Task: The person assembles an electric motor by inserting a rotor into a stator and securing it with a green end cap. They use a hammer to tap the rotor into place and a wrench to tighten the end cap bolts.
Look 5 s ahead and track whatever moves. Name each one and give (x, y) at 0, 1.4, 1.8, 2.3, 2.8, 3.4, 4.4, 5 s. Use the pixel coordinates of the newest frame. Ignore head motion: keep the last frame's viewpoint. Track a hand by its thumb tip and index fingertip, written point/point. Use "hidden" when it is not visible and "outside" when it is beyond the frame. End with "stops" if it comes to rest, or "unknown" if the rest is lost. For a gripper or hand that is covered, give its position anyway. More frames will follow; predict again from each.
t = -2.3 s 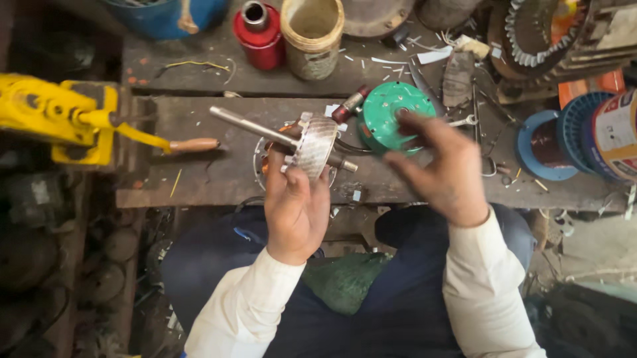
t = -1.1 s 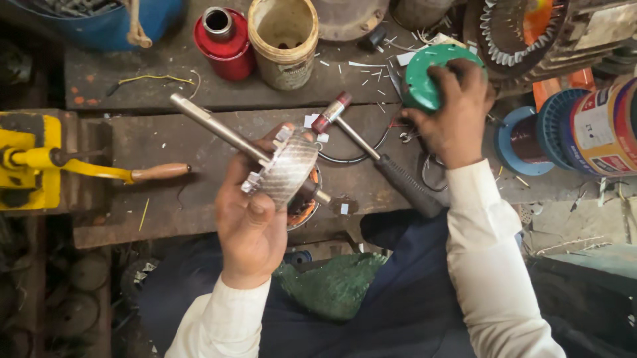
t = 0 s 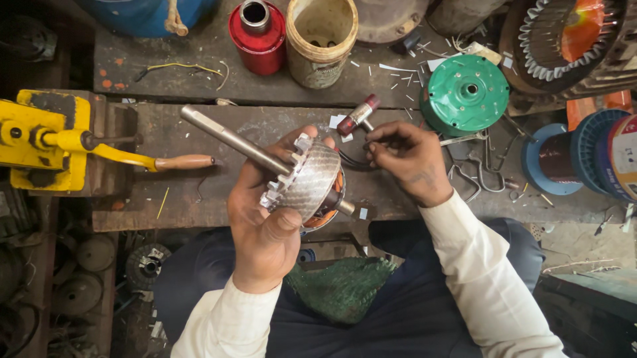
metal rotor with shaft: (308, 180) (295, 176) (284, 173) (285, 173) (286, 172) (294, 174) (321, 184) (330, 191)
left hand: (292, 220)/(293, 152) (280, 212)/(280, 145) (267, 207)/(271, 145) (265, 206)/(270, 143) (266, 205)/(271, 143) (280, 211)/(278, 150) (341, 235)/(291, 180) (344, 240)/(301, 181)
right hand: (375, 149)/(371, 138) (377, 159)/(358, 147) (365, 154)/(366, 146) (372, 152)/(371, 145) (368, 159)/(369, 150) (370, 160)/(370, 153) (358, 191)/(373, 177) (350, 209)/(370, 181)

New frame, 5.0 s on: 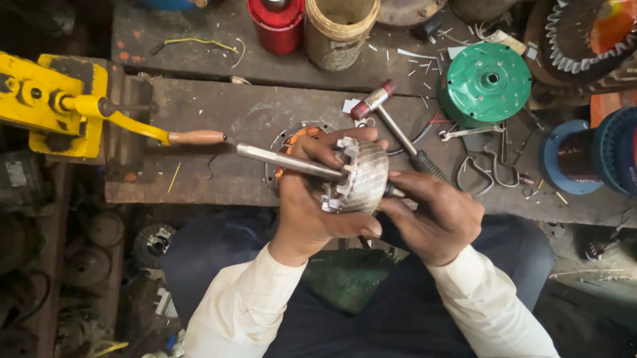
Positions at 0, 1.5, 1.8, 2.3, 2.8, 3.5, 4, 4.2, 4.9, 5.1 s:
metal rotor with shaft: (360, 176) (329, 160) (323, 160) (320, 163) (311, 165) (318, 167) stops
left hand: (374, 229)/(334, 162) (280, 129)/(281, 118) (287, 135)/(294, 121) (281, 136)/(294, 123) (281, 134)/(297, 123) (311, 173)/(297, 128) (302, 168)/(289, 128) (303, 180)/(289, 133) stops
right hand: (375, 197)/(402, 172) (359, 142)/(373, 117) (356, 148)/(369, 134) (344, 163)/(359, 145) (326, 166)/(339, 143) (330, 218)/(333, 150) (330, 218)/(335, 153) (331, 219)/(335, 155) (334, 221)/(333, 150) (333, 220)/(333, 156)

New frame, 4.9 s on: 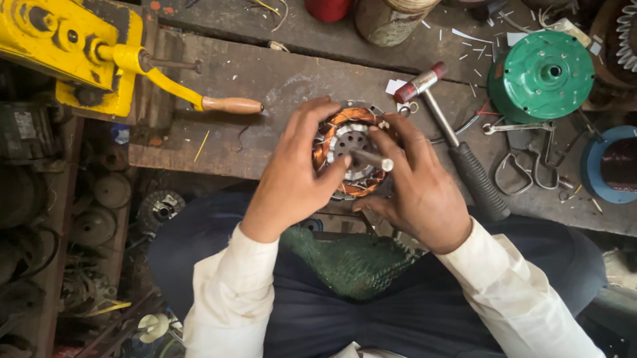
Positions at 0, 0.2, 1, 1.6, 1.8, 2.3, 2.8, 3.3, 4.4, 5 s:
metal rotor with shaft: (353, 151) (353, 152) (351, 147) (343, 145) stops
left hand: (342, 156)/(333, 104) (338, 156)/(334, 105) (322, 121)/(335, 101) (305, 110)/(330, 100) (304, 109)/(330, 100) (315, 108)/(330, 96) (323, 111)/(329, 100) (311, 108)/(329, 99) stops
right hand: (362, 208)/(376, 131) (361, 207)/(374, 138) (368, 177)/(384, 121) (383, 146)/(352, 128) (368, 141)/(367, 127) (368, 154)/(378, 104) (376, 142)/(366, 127) (369, 147)/(357, 119) (364, 144)/(376, 126) (361, 146)/(377, 120)

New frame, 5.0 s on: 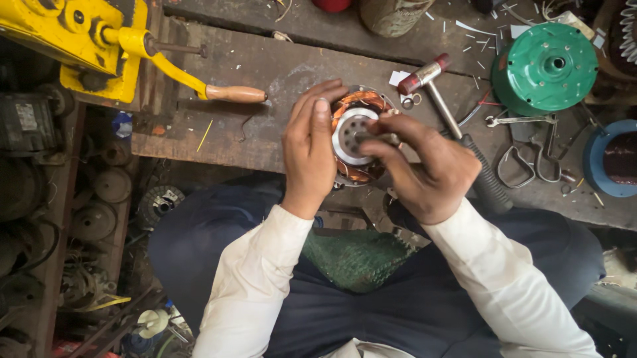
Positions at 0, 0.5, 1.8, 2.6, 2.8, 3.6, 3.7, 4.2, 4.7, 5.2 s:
right hand: (372, 138)/(390, 112) (389, 140)/(398, 117) (371, 164)/(414, 96) (375, 144)/(373, 117) (372, 149)/(369, 123) (370, 148)/(392, 126) (359, 156)/(407, 118) (381, 145)/(390, 99) (373, 155)/(401, 102) (364, 170)/(426, 95)

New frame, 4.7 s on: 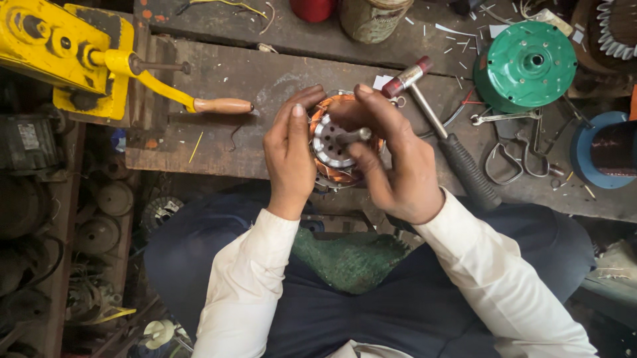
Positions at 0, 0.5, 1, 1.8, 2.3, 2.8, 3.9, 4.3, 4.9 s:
metal rotor with shaft: (337, 139) (338, 140) (336, 138) (331, 137) (331, 138) (333, 141) (333, 141) (333, 141) (325, 135)
stator with copper windings: (340, 139) (341, 139) (339, 137) (335, 136) (335, 137) (333, 132) (337, 138) (330, 141) (327, 133)
left hand: (296, 106)/(321, 98) (296, 107)/(320, 97) (294, 106)/(318, 95) (289, 106)/(314, 95) (291, 105)/(313, 93) (291, 102)/(295, 85) (312, 120)/(308, 83) (306, 116)/(302, 76) (273, 99)/(303, 81)
right hand: (353, 149)/(371, 92) (344, 166)/(393, 83) (344, 169)/(408, 74) (345, 146)/(394, 76) (330, 155)/(384, 74) (348, 154)/(353, 71) (331, 111)/(333, 80) (358, 129)/(343, 92) (349, 133)/(347, 115)

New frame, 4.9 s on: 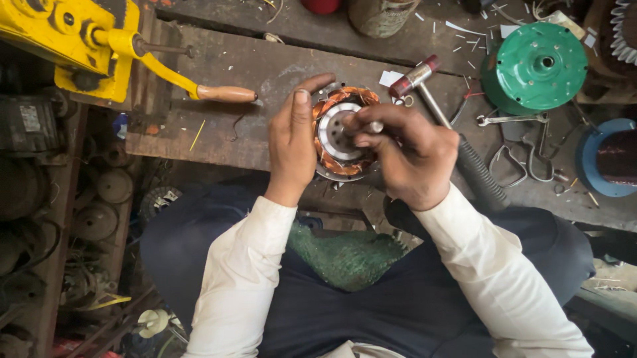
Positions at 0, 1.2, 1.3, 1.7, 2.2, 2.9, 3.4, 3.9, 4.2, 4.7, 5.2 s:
metal rotor with shaft: (344, 131) (343, 130) (345, 129) (345, 131) (347, 133) (362, 125) stops
stator with copper windings: (345, 131) (345, 131) (347, 130) (347, 131) (348, 133) (344, 127) (351, 121) (359, 117) (364, 118) (368, 125) (367, 127)
left hand: (300, 93)/(327, 81) (301, 91)/(327, 79) (305, 92)/(328, 80) (301, 91)/(328, 79) (303, 91)/(330, 80) (294, 85)/(322, 75) (302, 69)/(334, 60) (313, 66)/(343, 59) (316, 69)/(344, 60) (329, 79)/(350, 69) (327, 85)/(348, 74)
right hand: (368, 132)/(368, 114) (369, 123)/(374, 80) (373, 122)/(376, 81) (374, 127)/(392, 80) (378, 126)/(397, 81) (511, 84)/(585, 32) (622, 136)/outside (570, 192)/(582, 184) (598, 173)/(625, 156) (409, 134)/(415, 106) (375, 142)/(392, 110)

